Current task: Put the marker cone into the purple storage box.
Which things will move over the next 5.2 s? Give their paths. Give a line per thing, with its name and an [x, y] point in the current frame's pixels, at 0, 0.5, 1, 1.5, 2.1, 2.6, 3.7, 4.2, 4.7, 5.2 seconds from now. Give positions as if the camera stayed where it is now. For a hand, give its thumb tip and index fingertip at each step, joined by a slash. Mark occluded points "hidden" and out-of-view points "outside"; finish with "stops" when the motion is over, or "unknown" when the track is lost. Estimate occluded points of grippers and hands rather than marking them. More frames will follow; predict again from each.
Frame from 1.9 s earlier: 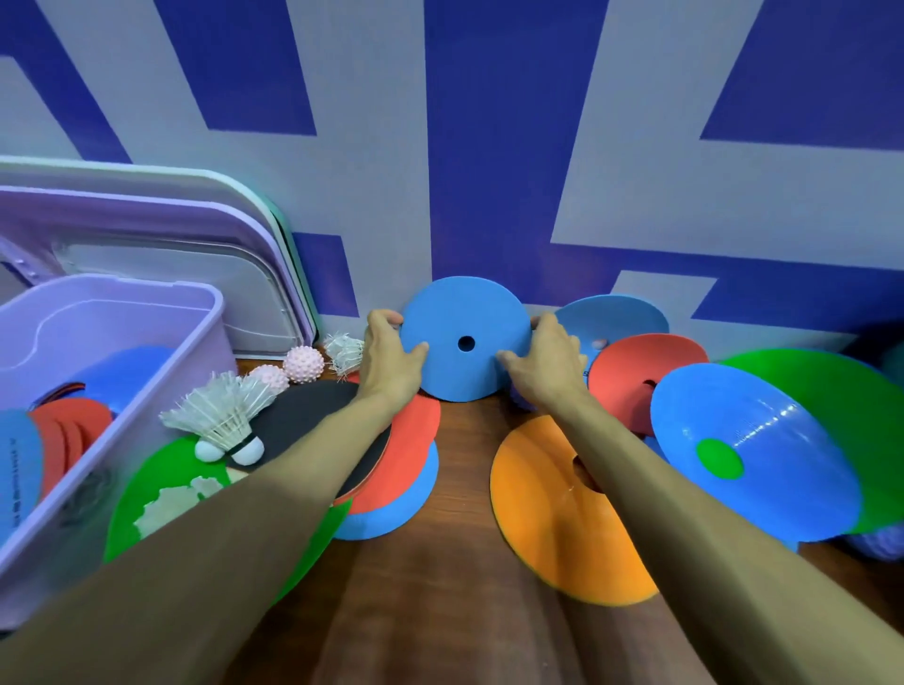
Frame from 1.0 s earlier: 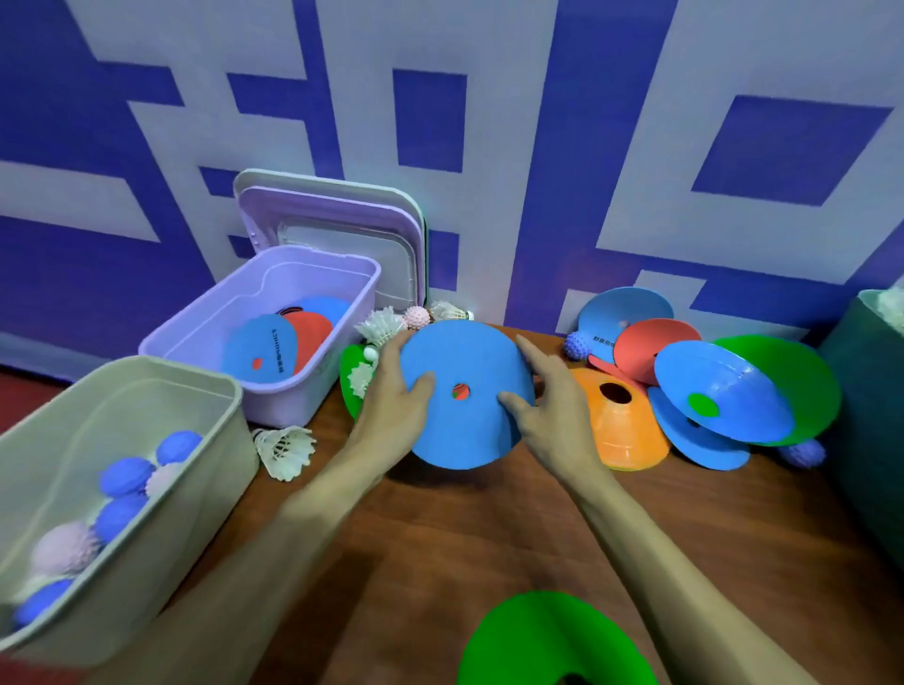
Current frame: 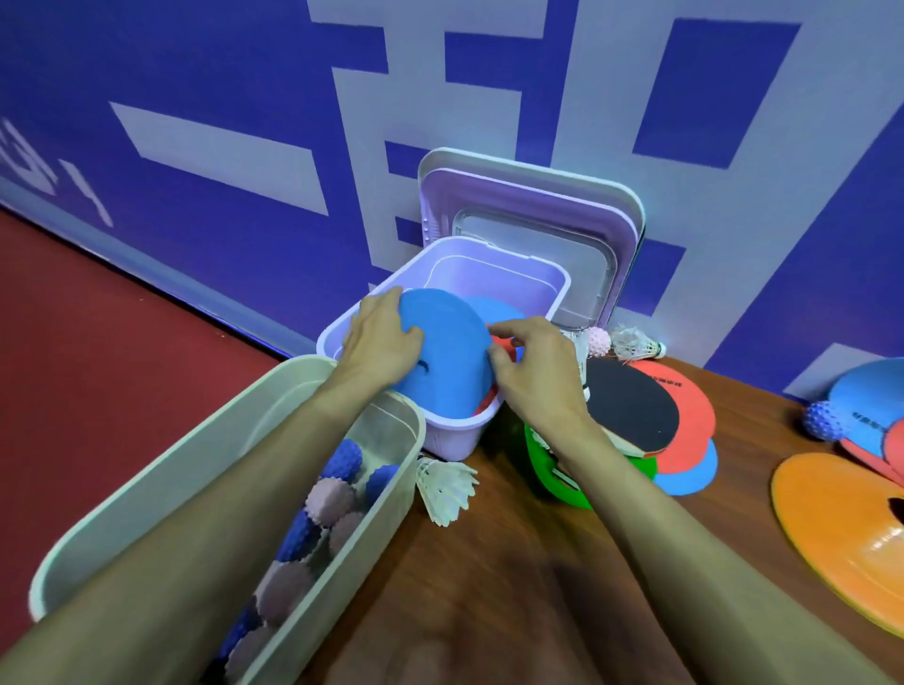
blue flat marker disc: [441, 353] [416, 355] [416, 355] [416, 355] [416, 355] [416, 355] hidden hidden hidden hidden
blue flat marker disc: [876, 400] [876, 400] [876, 400] [901, 399] outside [778, 342] [470, 324] [464, 331] stops
red flat marker disc: [894, 446] [894, 446] [894, 446] outside outside [738, 434] [444, 368] [426, 360] stops
blue spiky ball: [825, 421] [825, 421] [825, 421] [825, 421] [825, 421] [825, 421] [825, 421] [825, 421] [763, 400] [889, 455]
left hand: [410, 327]/[398, 285] [650, 372]/[682, 357] [892, 414]/[893, 384] [882, 389]/[862, 369] outside [764, 382]/[764, 363] [426, 337]/[419, 290] [654, 404]/[679, 384] [763, 413]/[766, 375] outside/[900, 442]
right hand: [497, 344]/[485, 327] [731, 419]/[711, 403] outside outside outside [868, 417]/outside [503, 351]/[492, 349] [740, 449]/[727, 433] [863, 460]/[855, 445] outside

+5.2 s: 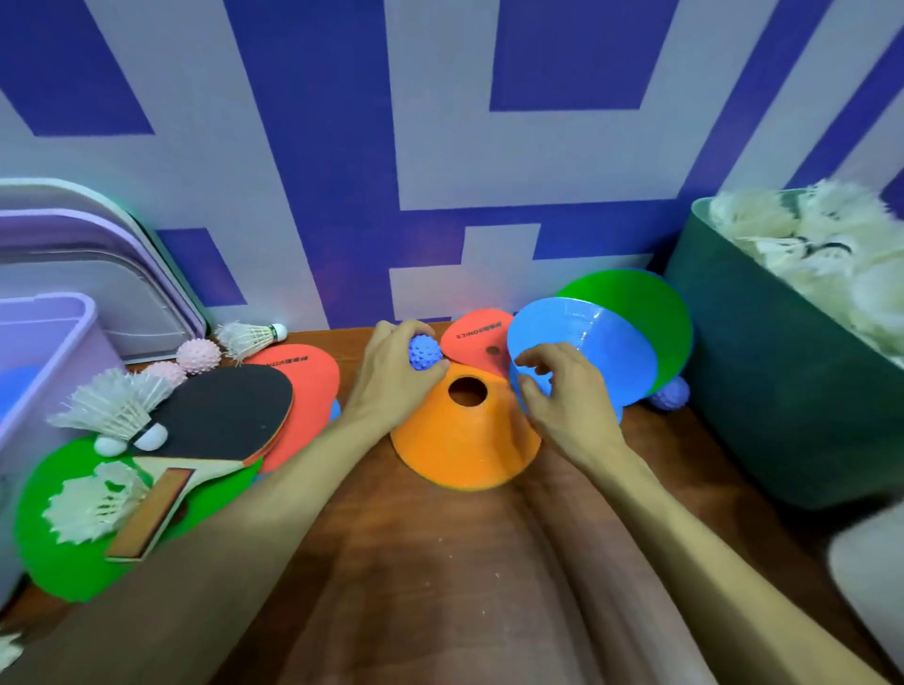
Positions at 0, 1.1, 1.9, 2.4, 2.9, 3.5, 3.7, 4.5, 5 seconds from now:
blue spiky ball: [424, 352] [501, 414] outside outside hidden hidden hidden hidden hidden
blue spiky ball: [670, 393] [658, 441] outside outside hidden hidden hidden hidden hidden
red flat marker disc: [304, 395] [304, 395] [304, 395] [304, 395] [304, 395] [304, 395] [304, 395] [360, 406] [420, 398]
black table tennis paddle: [219, 414] [219, 414] [219, 414] [219, 414] [219, 414] [219, 414] [219, 414] [290, 401] [340, 462]
left hand: [445, 363]/[433, 335] [551, 457]/[537, 408] unknown
right hand: [526, 380]/[518, 366] [639, 456]/[678, 431] outside outside outside [333, 425]/[330, 421] [321, 406]/[335, 390] [390, 364]/[382, 355] [432, 317]/[416, 318]

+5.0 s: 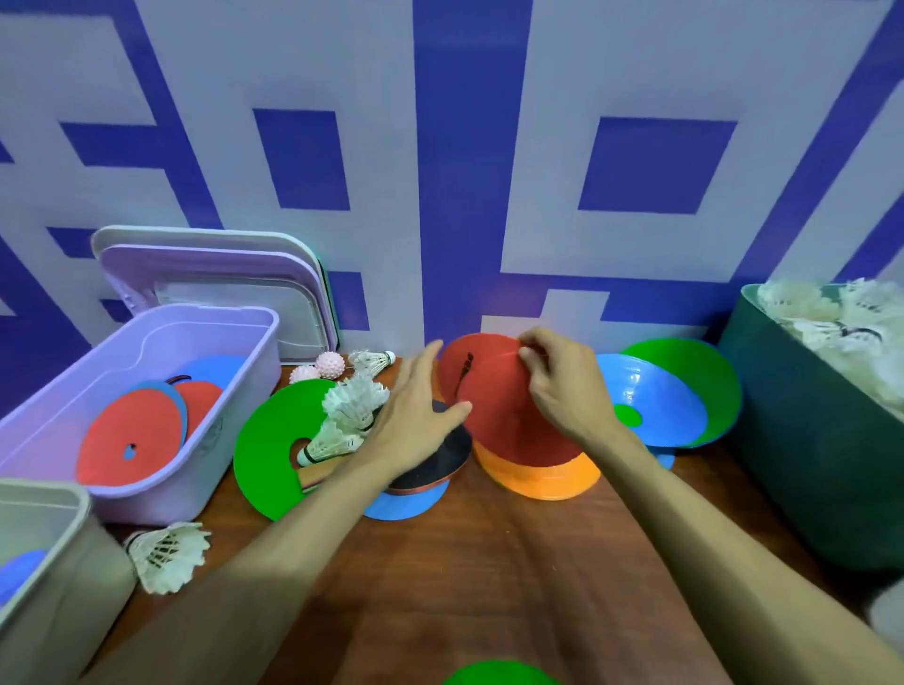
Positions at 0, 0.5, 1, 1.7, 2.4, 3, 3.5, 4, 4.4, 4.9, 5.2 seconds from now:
red flat marker disc: [511, 405] [483, 496] [422, 475] [126, 388] [140, 433] stops
black table tennis paddle: [435, 455] [418, 441] stops
green marker cone: [292, 449] [292, 449] [292, 449] [292, 449] [292, 449] [301, 453] [261, 472] [324, 486] [374, 496] [434, 510] [422, 500]
green marker cone: [500, 674] [500, 674] [500, 674] [500, 674] [500, 674] [500, 674] [500, 674] [500, 674] outside [597, 583] [564, 538]
white shuttlecock: [332, 443] [332, 443] [332, 443] [332, 443] [332, 443] [332, 443] [288, 468] [241, 579] stops
left hand: [469, 400]/[445, 341] [475, 492]/[461, 463] [397, 447]/[391, 424] [68, 368]/[56, 334] [234, 455]/[237, 422] [266, 493]/[263, 486] [209, 476]/[213, 449] unknown
right hand: [528, 347]/[515, 347] [491, 451]/[485, 451] [447, 457]/[456, 420] [167, 367]/[181, 336] [341, 405]/[331, 396] [390, 505]/[389, 512] [399, 538]/[400, 548] [461, 594]/[469, 587] outside/[518, 651] [609, 540]/[596, 533] [608, 502]/[590, 491]

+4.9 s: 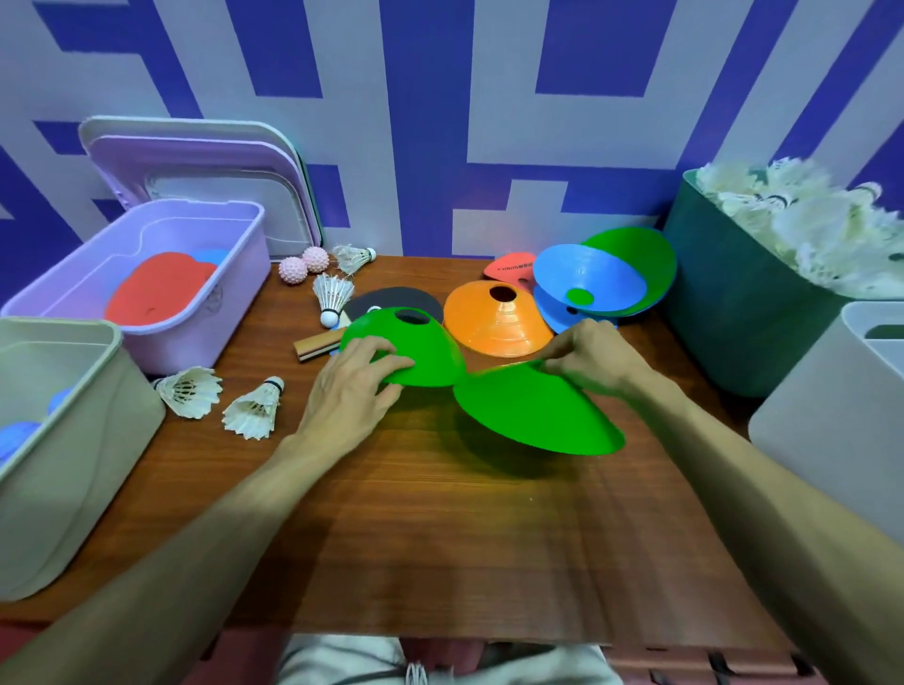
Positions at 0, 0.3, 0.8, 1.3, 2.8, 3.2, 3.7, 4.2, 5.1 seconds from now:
green marker cone: [404, 345] [395, 341] [386, 377] [389, 362] [185, 232] [195, 264] [174, 264] stops
green marker cone: [538, 407] [512, 371] [388, 345] [392, 359] [186, 228] [196, 261] [173, 261] stops
orange marker cone: [497, 316] [497, 316] [497, 316] [497, 316] [497, 316] [497, 316] [497, 316] [497, 316] [465, 300]
left hand: [394, 384]/[407, 359] [392, 403]/[406, 383] [346, 339]/[341, 325] [364, 332]/[347, 340] [134, 234]/[132, 210] [154, 249]/[159, 239] [286, 256]/[302, 246] [457, 323]/[465, 315] [433, 274]/[430, 270]
right hand: [544, 365]/[535, 362] [542, 331]/[530, 327] [410, 301]/[408, 300] [403, 337]/[415, 322] [198, 215]/[220, 198] [222, 241]/[223, 241] [346, 256]/[344, 266] [504, 319]/[507, 304] [481, 280]/[487, 276]

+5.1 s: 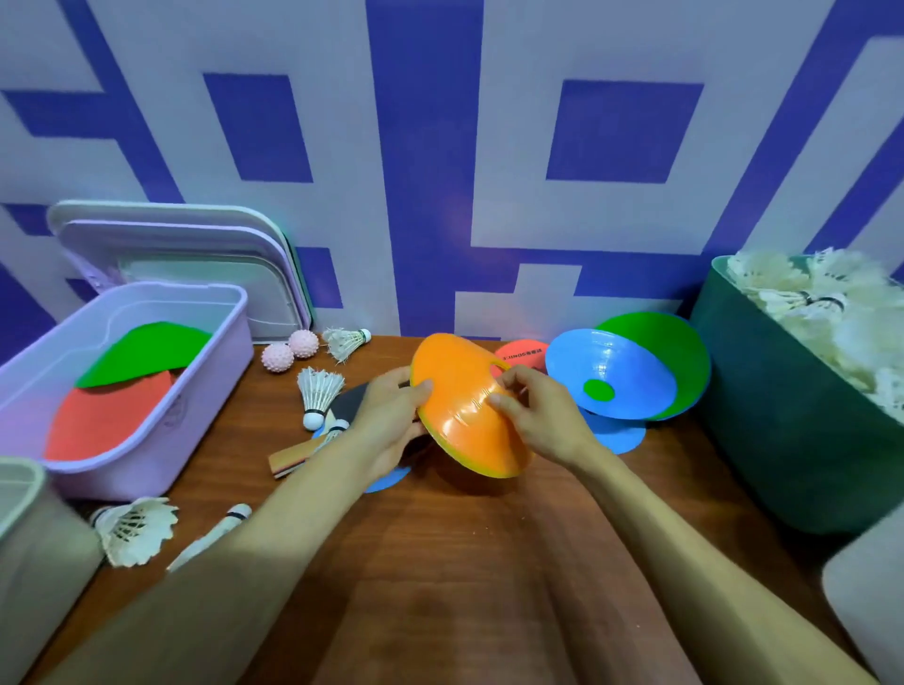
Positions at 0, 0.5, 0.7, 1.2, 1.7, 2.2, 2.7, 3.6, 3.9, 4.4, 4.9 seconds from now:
orange marker cone: [469, 404] [220, 313] [146, 310] [136, 351] [140, 357] stops
blue marker cone: [609, 374] [609, 374] [609, 374] [609, 374] [609, 374] [609, 374] [602, 382] [518, 390] [486, 370] [343, 387] [145, 364]
green marker cone: [667, 354] [667, 354] [667, 354] [667, 354] [667, 354] [667, 354] [660, 355] [450, 363] [431, 311] [390, 454] [185, 308]
left hand: [432, 384]/[429, 374] [148, 319]/[161, 301] [60, 329]/[71, 310] [116, 355]/[83, 357] [200, 348]/[209, 321] [483, 409]/[495, 402] [558, 396]/[561, 384] [466, 396]/[453, 367] [406, 354]/[406, 357] [281, 400]/[279, 361] [48, 338]/[40, 332]
right hand: [487, 394]/[494, 390] [262, 307]/[296, 314] [182, 315]/[237, 278] [167, 341]/[194, 313] [276, 343]/[276, 339] [562, 415]/[557, 413] [664, 401]/[695, 402] [577, 383]/[565, 400] [542, 378]/[518, 351] [389, 408]/[390, 384] [187, 350]/[198, 328]

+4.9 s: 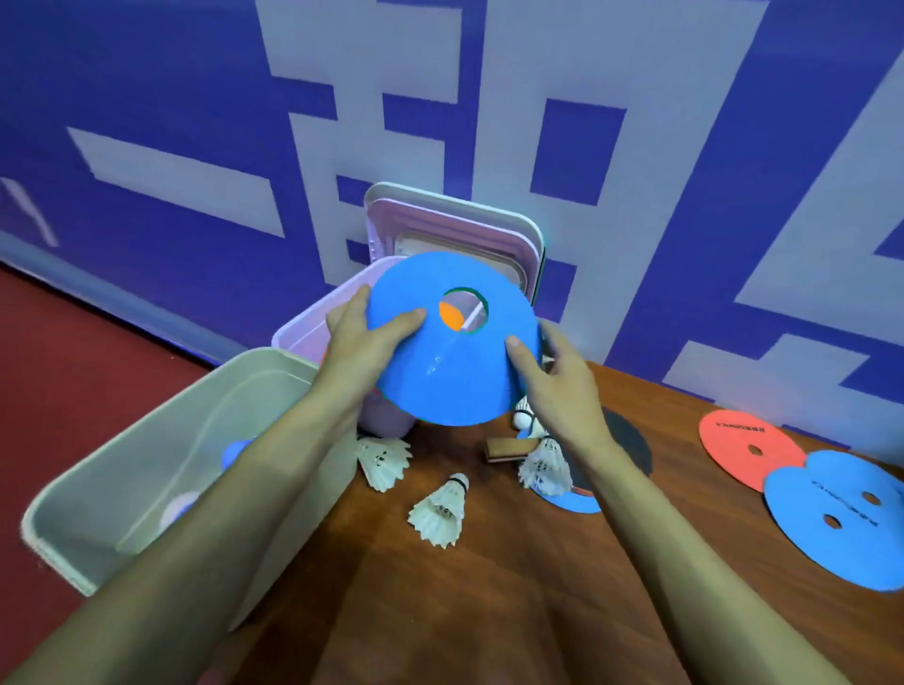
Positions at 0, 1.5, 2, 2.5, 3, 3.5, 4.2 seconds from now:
blue marker cone: [453, 336] [384, 319] stops
red flat marker disc: [750, 448] [750, 448] [750, 448] [750, 448] [755, 431] [731, 427] [756, 407]
blue flat marker disc: [835, 524] [835, 524] [813, 525] [783, 526] [724, 471] [712, 478] [694, 461]
blue flat marker disc: [864, 491] [864, 491] [864, 491] [864, 491] [861, 498] [867, 476] [772, 484]
left hand: [435, 302]/[401, 291] [697, 459]/[707, 453] [794, 503]/[774, 463] [781, 488]/[775, 464] [733, 447]/[712, 412] [715, 449]/[699, 430] [721, 448]/[732, 419]
right hand: [508, 338]/[512, 320] [780, 496]/[773, 488] [845, 547]/outside outside/[900, 560] [857, 510]/outside outside [819, 486]/[836, 477]

